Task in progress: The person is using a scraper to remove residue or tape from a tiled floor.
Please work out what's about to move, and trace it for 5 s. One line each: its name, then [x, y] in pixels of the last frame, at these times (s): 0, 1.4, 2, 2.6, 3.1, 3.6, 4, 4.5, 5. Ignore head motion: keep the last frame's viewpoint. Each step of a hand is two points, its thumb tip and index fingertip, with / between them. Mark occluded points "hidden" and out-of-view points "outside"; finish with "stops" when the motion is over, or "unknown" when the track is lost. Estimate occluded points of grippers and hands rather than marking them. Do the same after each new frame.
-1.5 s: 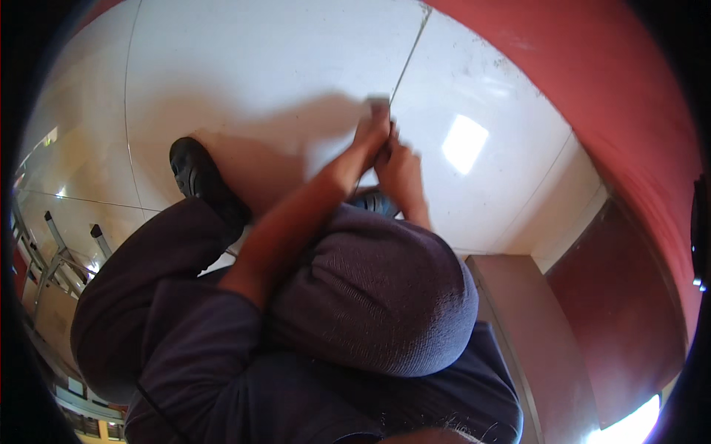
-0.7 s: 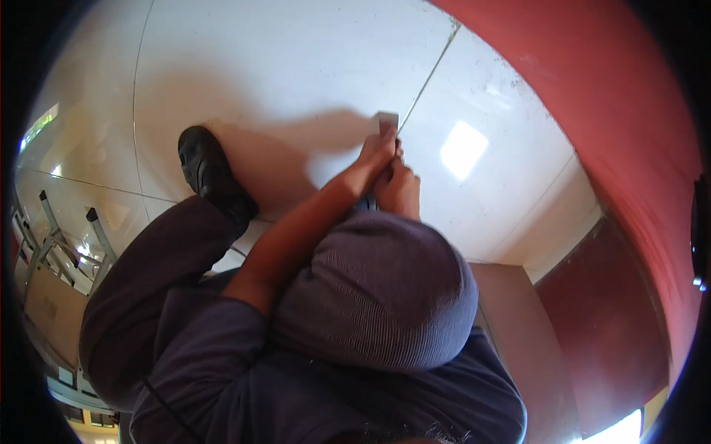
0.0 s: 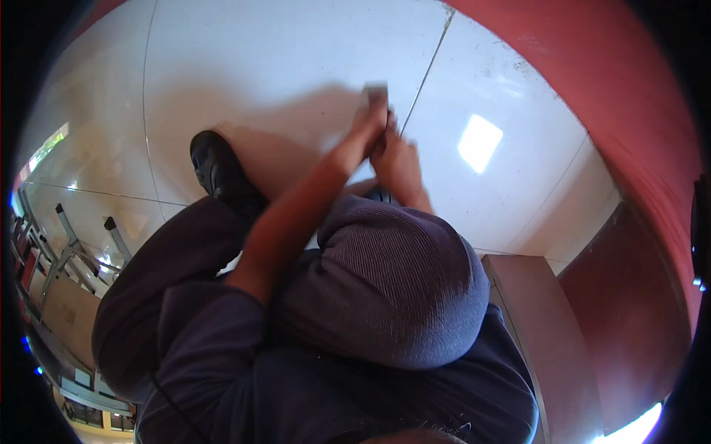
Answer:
metal scraper with dark handle: [381, 114] [345, 113] [328, 127] [310, 129] [300, 132] [269, 133] [257, 141] [413, 74] [480, 161]
left hand: [386, 91]/[393, 113] [351, 100]/[354, 114] [328, 113]/[334, 124] [302, 110]/[314, 121] [295, 117]/[307, 127] [267, 121]/[280, 128] [247, 130]/[257, 132] [372, 87]/[362, 54] [364, 60]/[352, 37]
right hand: [383, 134]/[387, 122] [352, 147]/[355, 145] [335, 150]/[337, 147] [313, 148]/[314, 142] [311, 154]/[313, 147] [286, 159]/[289, 152] [282, 144]/[266, 136] [415, 90]/[413, 67] [484, 163]/[492, 156]

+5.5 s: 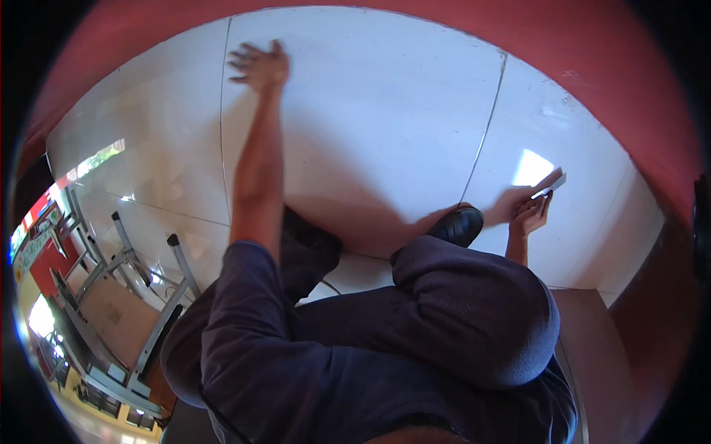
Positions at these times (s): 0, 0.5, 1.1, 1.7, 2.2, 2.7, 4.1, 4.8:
metal scraper with dark handle: [535, 194] [539, 196] [536, 200] [538, 197] [540, 196] [540, 193] [436, 129] [444, 105]
left hand: [286, 40]/[250, 42] [359, 54]/[341, 33] [403, 59]/[397, 31] [456, 60]/[427, 29] [435, 43]/[401, 17] [402, 66]/[374, 49] [431, 97]/[439, 106] [436, 78]/[447, 86]
right hand: [544, 198]/[548, 189] [540, 200]/[545, 189] [542, 207]/[545, 196] [541, 201]/[545, 191] [540, 201]/[546, 192] [541, 200]/[548, 189] [437, 130]/[435, 118] [448, 110]/[448, 113]

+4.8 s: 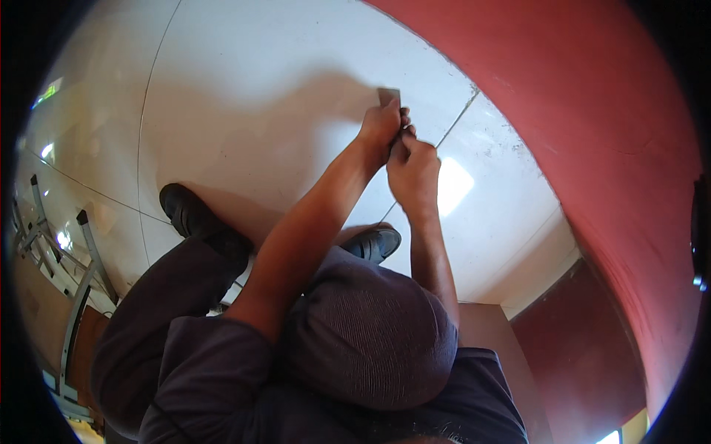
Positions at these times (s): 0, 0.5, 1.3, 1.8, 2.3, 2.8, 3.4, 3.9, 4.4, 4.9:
metal scraper with dark handle: [396, 120] [415, 77] [392, 89] [391, 50] [407, 75] [397, 132] [410, 120] [413, 164] [445, 131] [411, 179]
left hand: [395, 86]/[405, 99] [415, 74]/[420, 84] [398, 63]/[407, 76] [388, 32]/[395, 44] [407, 59]/[414, 75] [396, 101]/[406, 114] [412, 104]/[419, 121] [420, 136]/[425, 150] [449, 120]/[450, 135] [421, 149]/[425, 166]
right hand: [402, 130]/[399, 132] [413, 104]/[412, 107] [403, 101]/[400, 98] [388, 62]/[384, 63] [410, 95]/[403, 100] [405, 145]/[401, 144] [414, 145]/[408, 147] [421, 179]/[415, 181] [449, 158]/[441, 163] [423, 195]/[416, 199]

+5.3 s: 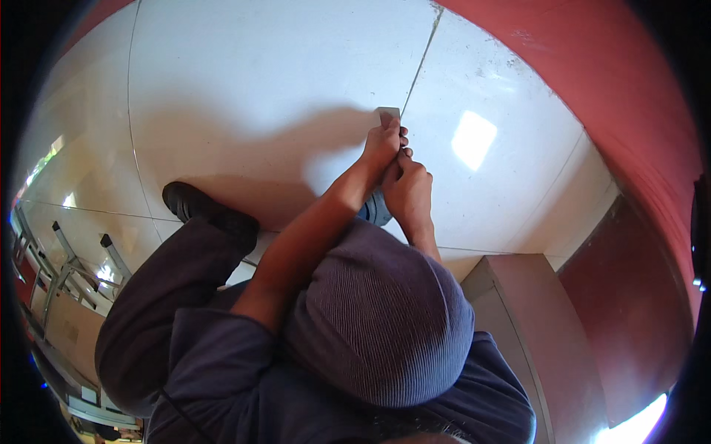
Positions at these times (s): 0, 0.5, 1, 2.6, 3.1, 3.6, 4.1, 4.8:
metal scraper with dark handle: [394, 138] [386, 96] [381, 117] [294, 54] [274, 46] [280, 44] [232, 8] [204, 54]
left hand: [396, 107]/[405, 125] [387, 83]/[393, 100] [383, 88]/[392, 104] [281, 53]/[288, 64] [276, 31]/[290, 40] [275, 22]/[291, 29] outside/[256, 2] [209, 44]/[221, 43]
right hand: [400, 152]/[397, 154] [385, 124]/[385, 128] [383, 129]/[382, 133] [290, 90]/[294, 95] [274, 68]/[281, 73] [273, 55]/[281, 56] [237, 23]/[248, 24] [210, 69]/[222, 69]

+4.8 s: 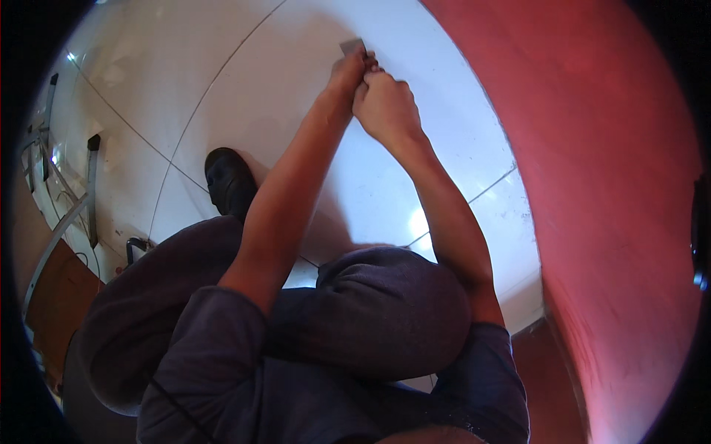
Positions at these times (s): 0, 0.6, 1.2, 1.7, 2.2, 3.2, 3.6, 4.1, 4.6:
metal scraper with dark handle: [362, 64] [436, 140] [460, 276] [465, 269] stops
left hand: [365, 54]/[376, 65] [313, 17]/[306, 20] [451, 127]/[459, 103] [466, 187]/[482, 167] [433, 54]/[421, 13] [494, 201]/[508, 180] [472, 195]/[484, 169] [436, 174]/[439, 145] [361, 164]/[345, 140]
right hand: [369, 91]/[370, 97] [437, 167]/[438, 145] [464, 279]/[465, 272] [461, 273]/[463, 266] [464, 275]/[465, 267] [461, 273]/[464, 265] [463, 273]/[465, 266] stops

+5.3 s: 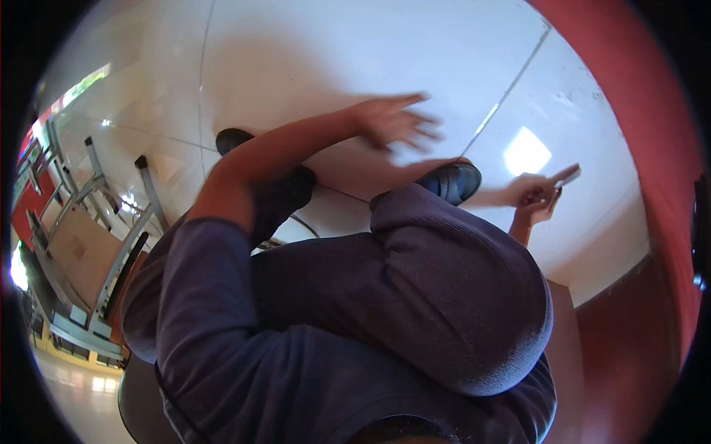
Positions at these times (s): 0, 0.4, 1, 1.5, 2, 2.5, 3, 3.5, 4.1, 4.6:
metal scraper with dark handle: [554, 186] [556, 185] [418, 158] [319, 97] [342, 100] [313, 89] [284, 115] [319, 114] [249, 43] [256, 68]
left hand: [396, 160]/[431, 155] [270, 66]/[232, 79] [240, 57]/[228, 50] [230, 89]/[222, 84] [231, 108]/[220, 112] [213, 141]/[219, 140] [210, 147]/[210, 146] [220, 141]/[218, 142] [241, 109]/[218, 114] [243, 113]/[219, 119]
right hand: [557, 193]/[550, 183] [555, 189]/[555, 181] [438, 165]/[434, 144] [329, 106]/[331, 102] [339, 103]/[343, 97] [321, 95]/[321, 88] [290, 118]/[294, 111] [321, 117]/[321, 110] [266, 50]/[268, 43] [264, 69]/[264, 63]

